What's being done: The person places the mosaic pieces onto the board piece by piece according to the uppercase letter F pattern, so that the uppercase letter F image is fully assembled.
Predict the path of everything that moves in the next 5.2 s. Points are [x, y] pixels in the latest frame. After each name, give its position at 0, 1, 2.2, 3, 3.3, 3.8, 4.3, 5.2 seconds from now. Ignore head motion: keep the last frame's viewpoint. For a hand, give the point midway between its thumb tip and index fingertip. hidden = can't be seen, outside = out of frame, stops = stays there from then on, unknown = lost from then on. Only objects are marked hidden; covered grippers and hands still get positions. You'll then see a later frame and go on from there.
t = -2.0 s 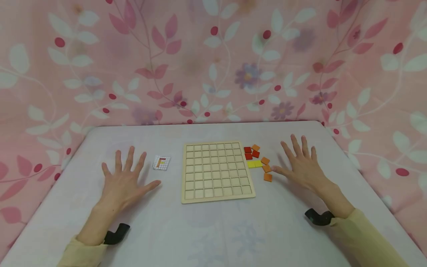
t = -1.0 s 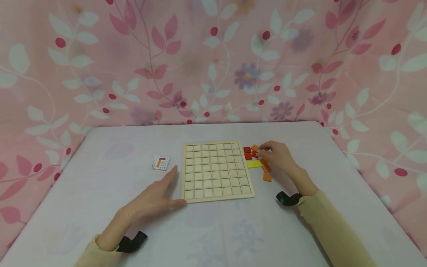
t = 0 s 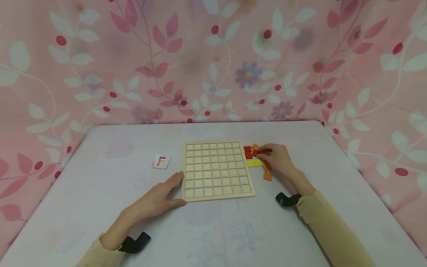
red square mosaic tile: [256, 153] [235, 146] [222, 151] stops
right hand: [257, 154] [235, 146] [222, 150] [222, 150] [222, 151] [223, 149] [246, 145] [250, 156]

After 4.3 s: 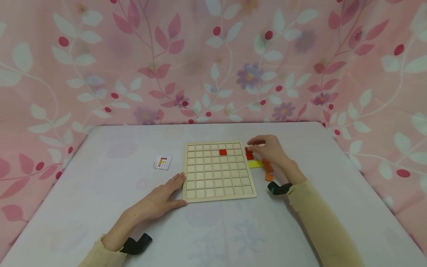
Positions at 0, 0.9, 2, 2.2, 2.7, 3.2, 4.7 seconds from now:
red square mosaic tile: [250, 156] [250, 156] [250, 156] [250, 156] [249, 154] [237, 150] [215, 152]
right hand: [248, 146] [251, 157] [252, 157] [252, 156] [251, 154] [239, 149] [216, 152]

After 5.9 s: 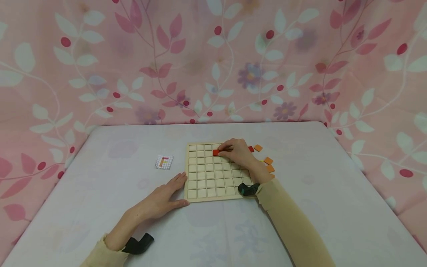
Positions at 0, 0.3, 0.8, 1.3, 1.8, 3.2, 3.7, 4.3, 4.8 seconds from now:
red square mosaic tile: [251, 149] [251, 149] [251, 149] [251, 149] [251, 149] [249, 150] [249, 151] [250, 150] [240, 146]
right hand: [217, 153] [217, 153] [217, 152] [230, 142] [252, 142] [251, 150] [250, 151] [252, 150] [242, 146]

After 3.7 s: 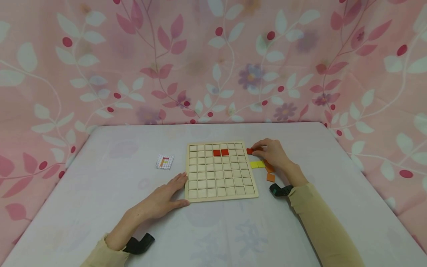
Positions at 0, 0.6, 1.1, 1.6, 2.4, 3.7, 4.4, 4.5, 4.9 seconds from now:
red square mosaic tile: [250, 151] [250, 150] [241, 147] [224, 147] [210, 151] stops
right hand: [251, 151] [252, 151] [242, 147] [225, 147] [210, 151] stops

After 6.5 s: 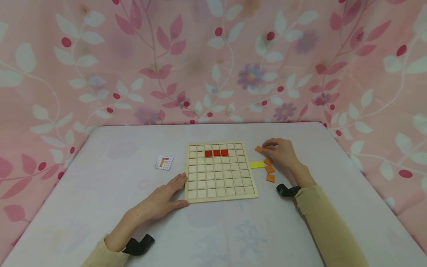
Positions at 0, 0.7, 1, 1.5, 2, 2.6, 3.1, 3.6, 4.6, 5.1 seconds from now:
orange square mosaic tile: [259, 149] [259, 148] [258, 149] [258, 148] [251, 146] [223, 151] [210, 156] [209, 159] stops
right hand: [261, 149] [261, 150] [259, 150] [260, 150] [252, 147] [223, 152] [210, 157] stops

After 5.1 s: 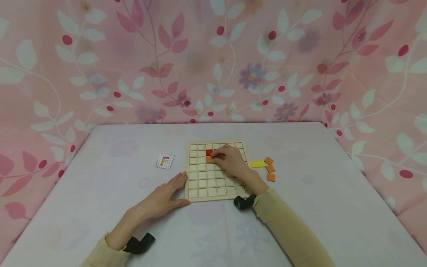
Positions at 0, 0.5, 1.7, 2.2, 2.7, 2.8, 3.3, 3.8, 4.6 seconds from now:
orange square mosaic tile: [269, 160] [269, 160] [269, 160] [268, 160] [269, 159] [269, 159] [270, 158] [270, 158] [236, 155]
right hand: [210, 159] [234, 149] [271, 159] [269, 161] [270, 160] [270, 160] [272, 159] [272, 159] [236, 155]

